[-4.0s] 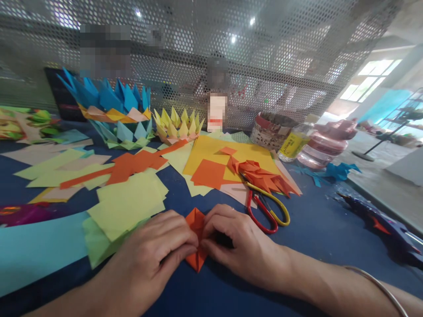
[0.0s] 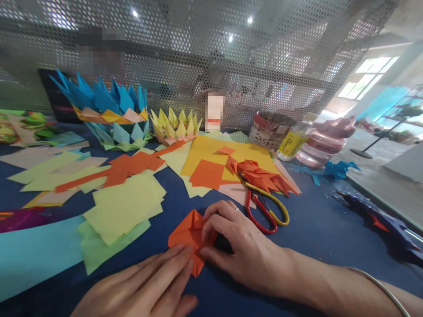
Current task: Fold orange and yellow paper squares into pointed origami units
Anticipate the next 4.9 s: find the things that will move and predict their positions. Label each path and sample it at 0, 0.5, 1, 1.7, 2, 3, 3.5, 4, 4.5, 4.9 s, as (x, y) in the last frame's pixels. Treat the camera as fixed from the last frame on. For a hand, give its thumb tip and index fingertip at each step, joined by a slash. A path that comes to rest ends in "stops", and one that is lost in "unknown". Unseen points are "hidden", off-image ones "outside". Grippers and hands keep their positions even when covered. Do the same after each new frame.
right hand: (203, 248)/(207, 246) (203, 249)/(208, 247) (197, 264)/(204, 249) (195, 267)/(204, 246) (190, 262)/(206, 250) (190, 276)/(200, 235) (193, 270)/(200, 246) (202, 245)/(207, 249) (202, 241)/(209, 248) (204, 240)/(208, 247)

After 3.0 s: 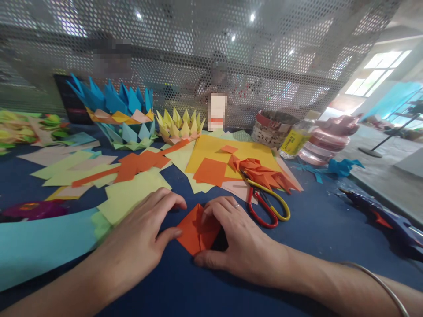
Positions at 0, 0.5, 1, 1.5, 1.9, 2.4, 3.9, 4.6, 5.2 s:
left hand: (175, 224)/(181, 211) (176, 236)/(201, 242) (177, 256)/(206, 260) (173, 262)/(202, 275) (171, 264)/(204, 269) (193, 271)/(207, 257) (179, 234)/(196, 229) (179, 223)/(192, 213) (175, 239)/(202, 232)
right hand: (194, 265)/(204, 228) (197, 259)/(203, 237) (205, 237)/(210, 241) (206, 234)/(212, 239) (207, 233)/(211, 239) (209, 235)/(212, 241) (219, 225)/(206, 230) (220, 217)/(209, 218) (202, 235)/(218, 241)

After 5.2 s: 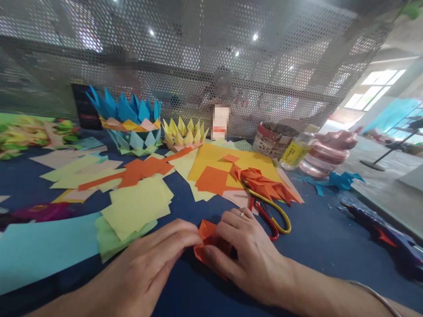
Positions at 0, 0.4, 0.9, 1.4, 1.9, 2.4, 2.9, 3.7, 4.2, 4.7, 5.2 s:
folded orange origami paper: (206, 241) (207, 240) (201, 245) (200, 250) (199, 249) (196, 247) (195, 244) (196, 247) stops
left hand: (176, 248)/(203, 242) (179, 244)/(202, 238) (176, 235)/(194, 240) (182, 252)/(190, 264) (186, 262)/(188, 274) (187, 262)/(186, 281) (179, 270)/(191, 265) (196, 284)/(194, 266) unknown
right hand: (202, 245)/(218, 252) (213, 253)/(212, 259) (221, 237)/(210, 257) (201, 264)/(213, 278) (210, 258)/(213, 276) (197, 261)/(207, 273) (208, 249)/(210, 261) (208, 250)/(210, 257) (218, 249)/(215, 239) (225, 245)/(214, 237) (225, 244)/(216, 239)

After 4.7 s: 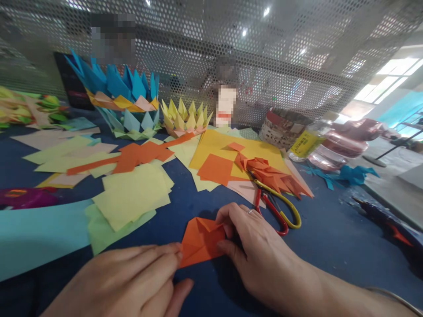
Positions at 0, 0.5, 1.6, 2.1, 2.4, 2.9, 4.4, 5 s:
folded orange origami paper: (202, 241) (202, 243) (202, 250) (200, 249) (199, 249) (202, 256) (201, 240) (203, 238)
right hand: (230, 239)/(219, 231) (230, 238)/(221, 233) (226, 232)/(214, 227) (203, 246)/(218, 225) (212, 244)/(220, 232) (223, 231)/(219, 217) (214, 237)/(221, 254) (209, 240)/(218, 245)

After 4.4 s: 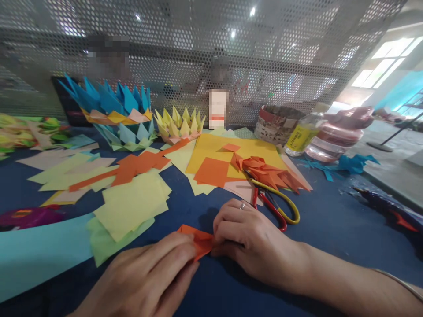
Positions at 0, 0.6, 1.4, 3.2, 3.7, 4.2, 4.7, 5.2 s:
folded orange origami paper: (199, 242) (201, 240) (194, 241) (191, 242) (189, 242) (186, 259) (195, 277) (213, 276)
left hand: (189, 258)/(199, 253) (193, 247)/(203, 254) (189, 230)/(183, 251) unknown
right hand: (212, 238)/(219, 255) (208, 242)/(216, 247) (212, 234)/(216, 238) (222, 243)/(225, 262) (225, 239)/(227, 259) (226, 235)/(225, 251) (225, 236)/(213, 239) (220, 233)/(202, 225)

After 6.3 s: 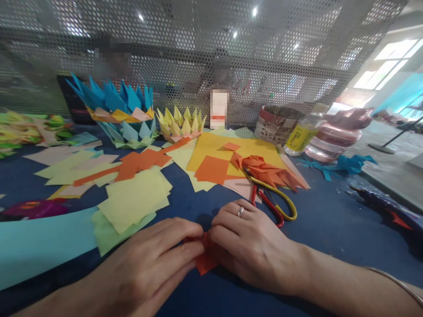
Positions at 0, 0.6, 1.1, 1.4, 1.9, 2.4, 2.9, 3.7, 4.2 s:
left hand: (189, 251)/(207, 251) (191, 256)/(207, 257) (182, 244)/(203, 235) (189, 240)/(202, 233) (182, 252)/(200, 262) (184, 258)/(199, 264) (179, 265)/(200, 259) (168, 261)/(192, 247) (162, 270)/(192, 249)
right hand: (211, 240)/(215, 248) (216, 235)/(219, 237) (209, 247)/(214, 235) (213, 233)/(215, 239) (207, 242)/(206, 239) (208, 232)/(205, 237) (209, 231)/(202, 237) (211, 231)/(204, 241) (212, 231)/(205, 242)

